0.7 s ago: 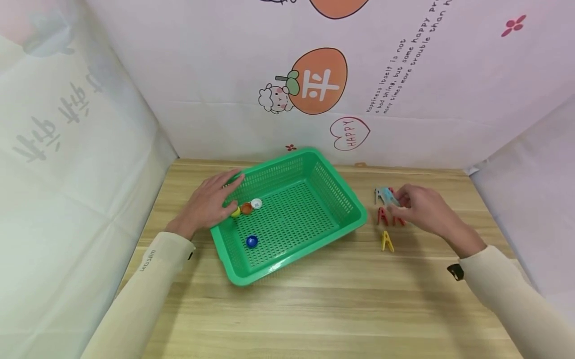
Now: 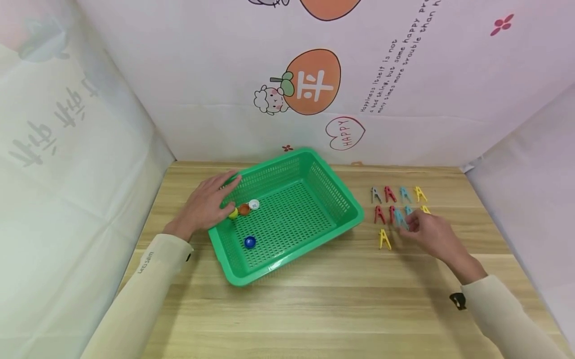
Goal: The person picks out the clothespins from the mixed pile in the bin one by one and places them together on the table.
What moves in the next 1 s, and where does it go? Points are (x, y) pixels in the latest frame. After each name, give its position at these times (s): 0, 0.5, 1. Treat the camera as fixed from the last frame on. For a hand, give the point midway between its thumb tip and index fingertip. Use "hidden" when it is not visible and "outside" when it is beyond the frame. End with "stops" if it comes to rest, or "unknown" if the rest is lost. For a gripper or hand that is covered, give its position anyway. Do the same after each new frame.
light blue clothespin: (400, 218) (401, 233) (401, 237)
right hand: (408, 229) (409, 241) (408, 247)

